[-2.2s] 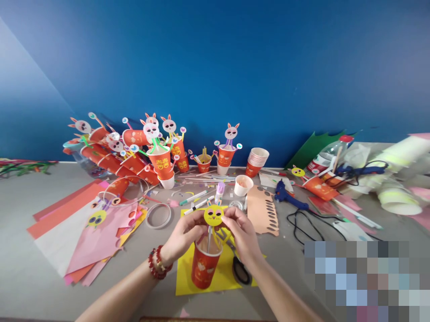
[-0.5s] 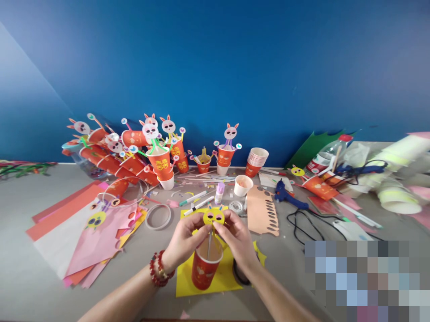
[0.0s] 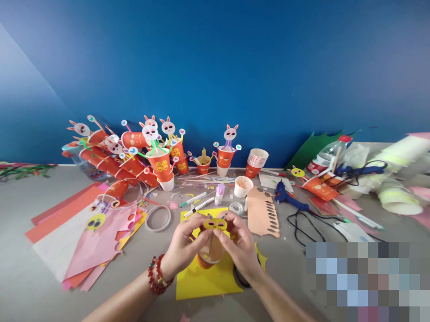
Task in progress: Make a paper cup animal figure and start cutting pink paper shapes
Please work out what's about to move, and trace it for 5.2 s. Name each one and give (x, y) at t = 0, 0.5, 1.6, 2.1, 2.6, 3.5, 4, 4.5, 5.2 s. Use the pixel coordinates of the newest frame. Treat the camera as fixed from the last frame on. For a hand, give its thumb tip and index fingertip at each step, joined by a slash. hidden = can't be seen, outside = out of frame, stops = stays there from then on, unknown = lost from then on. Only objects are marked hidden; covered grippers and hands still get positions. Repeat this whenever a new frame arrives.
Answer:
red paper cup figure with yellow rabbit head: (209, 252) (212, 246) (209, 249) (210, 232) (207, 252) (202, 245) (207, 234) (196, 229) (176, 223)
left hand: (211, 229)/(215, 230) (210, 232)/(217, 227) (212, 236)/(217, 233) (212, 254)/(222, 245) (210, 241)/(217, 239) (194, 207)/(196, 207) (201, 216)/(207, 204) (196, 216)/(193, 199) (176, 207)/(172, 201)
right hand: (217, 228)/(219, 222) (219, 233)/(219, 227) (216, 240)/(216, 234) (219, 250)/(216, 238) (213, 240)/(214, 238) (204, 247)/(211, 207) (212, 232)/(217, 201) (221, 219)/(219, 207) (228, 211)/(229, 226)

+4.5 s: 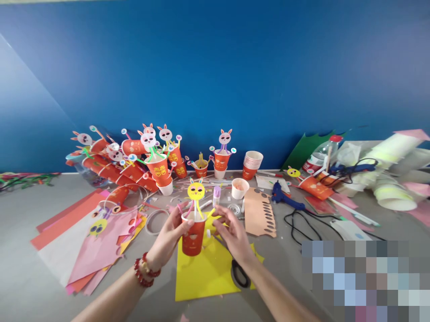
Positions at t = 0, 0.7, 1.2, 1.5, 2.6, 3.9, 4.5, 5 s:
red paper cup figure with yellow rabbit head: (193, 231) (174, 226) (171, 226) (171, 227) (171, 225) (169, 221) stops
pink paper sheet with cut edge: (102, 246) (102, 246) (102, 246) (102, 246) (102, 246) (102, 246) (95, 248) (113, 226)
black-handled scissors: (236, 266) (236, 266) (236, 266) (236, 266) (236, 266) (223, 237) (231, 230) (232, 229)
left hand: (192, 218)/(190, 202) (174, 210)/(171, 205) (172, 210)/(165, 201) (172, 214)/(162, 197) (168, 211)/(162, 199) (199, 265)/(206, 247) (142, 219)/(136, 212) (116, 215)/(118, 216)
right hand: (217, 220)/(215, 209) (224, 212)/(225, 227) (219, 242)/(218, 238) (211, 231)/(209, 231) (217, 229)/(212, 229) (240, 254)/(225, 247) (242, 241)/(234, 235) (242, 241)/(234, 234)

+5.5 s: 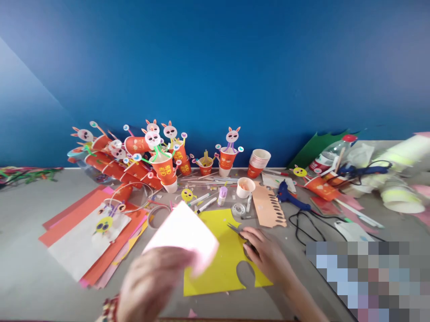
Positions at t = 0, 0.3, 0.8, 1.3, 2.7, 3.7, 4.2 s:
pink paper sheet with cut edge: (183, 236) (211, 249) (213, 239) (211, 233) (211, 234) (209, 227) (209, 226)
small clear tape roll: (239, 210) (239, 210) (239, 210) (239, 210) (241, 217) (218, 251) (218, 251)
black-handled scissors: (242, 236) (247, 241) (245, 243) (246, 240) (254, 245) stops
yellow paper sheet: (222, 261) (222, 261) (233, 274) (232, 270) (223, 270) stops
left hand: (173, 284)/(182, 260) (229, 298)/(235, 280) (220, 285)/(221, 241) (217, 293)/(227, 256) (196, 251)/(207, 246) (221, 264)/(219, 241) (221, 264)/(219, 240)
right hand: (249, 243)/(239, 235) (255, 249)/(246, 240) (253, 250)/(244, 241) (254, 249)/(244, 242) (242, 223)/(238, 208) (223, 262)/(216, 236) (223, 262)/(216, 236)

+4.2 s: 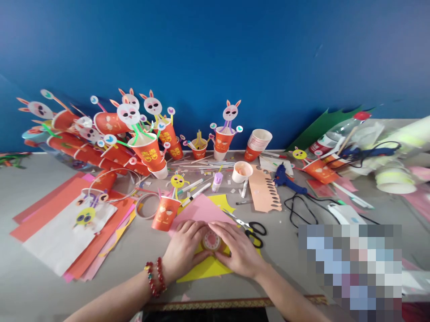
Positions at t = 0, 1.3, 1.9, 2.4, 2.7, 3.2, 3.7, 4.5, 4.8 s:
pen with black grip: (244, 189) (244, 189) (244, 189) (244, 189) (241, 218) (239, 198) stops
right hand: (216, 249)/(209, 225) (217, 251)/(209, 225) (241, 217)/(231, 210) (245, 210)/(238, 210) (248, 216)/(245, 216) (242, 204)/(242, 208) (243, 198)/(238, 197) (238, 199)/(240, 204) (239, 198)/(238, 203)

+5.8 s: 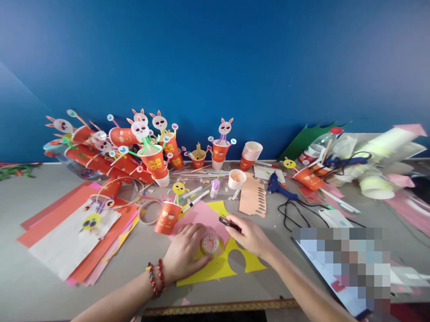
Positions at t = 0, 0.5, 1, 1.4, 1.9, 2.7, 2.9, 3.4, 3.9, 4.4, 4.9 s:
pen with black grip: (232, 224) (225, 249) (269, 232) (259, 236) (246, 238) (227, 238) (228, 242) (224, 252) (222, 250) (222, 234) (215, 227)
pen cap: hidden (215, 246) (209, 218) (228, 215) (228, 215) hidden hidden hidden hidden hidden hidden
left hand: (209, 254)/(209, 230) (211, 242)/(210, 243) (205, 216)/(202, 225) (212, 217)/(216, 207) (212, 253)/(215, 235) (210, 254)/(212, 236) (210, 253)/(212, 235) (209, 250)/(213, 233) (208, 251)/(213, 233) (214, 254)/(212, 235) (214, 254)/(210, 237)
right hand: (228, 226)/(225, 226) (219, 253)/(216, 253) (264, 236)/(255, 220) (258, 240)/(252, 231) (237, 241)/(229, 245) (217, 241)/(219, 244) (218, 240)/(219, 245) (216, 245)/(215, 252) (213, 246)/(215, 254) (215, 240)/(216, 245) (213, 236)/(214, 239)

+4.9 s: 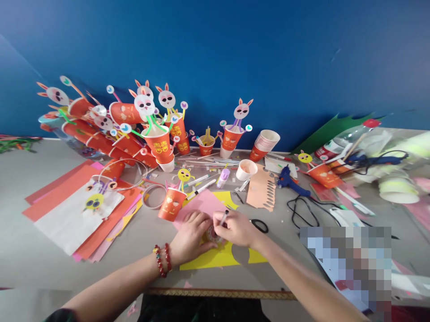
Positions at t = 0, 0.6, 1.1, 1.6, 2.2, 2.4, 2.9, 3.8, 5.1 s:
small clear tape roll: (214, 234) (212, 233) (212, 233) (210, 236) (213, 236) (214, 235) (215, 233) (210, 221) (205, 229)
pen with black grip: (223, 219) (233, 244) (231, 240) (220, 238) (218, 218) (221, 218) (245, 236) (241, 244) (244, 243)
left hand: (219, 244)/(215, 227) (215, 242)/(217, 225) (214, 241)/(216, 226) (215, 239)/(216, 227) (219, 245)/(215, 227) (220, 246)/(215, 227) (216, 244)/(219, 222) (209, 226)/(212, 209) (200, 236)/(207, 214)
right hand: (220, 227)/(221, 231) (223, 239)/(223, 245) (221, 236)/(222, 242) (219, 234)/(218, 236) (215, 227)/(217, 231) (218, 225)/(220, 229) (232, 223)/(224, 216) (233, 228)/(224, 221) (236, 227)/(227, 216)

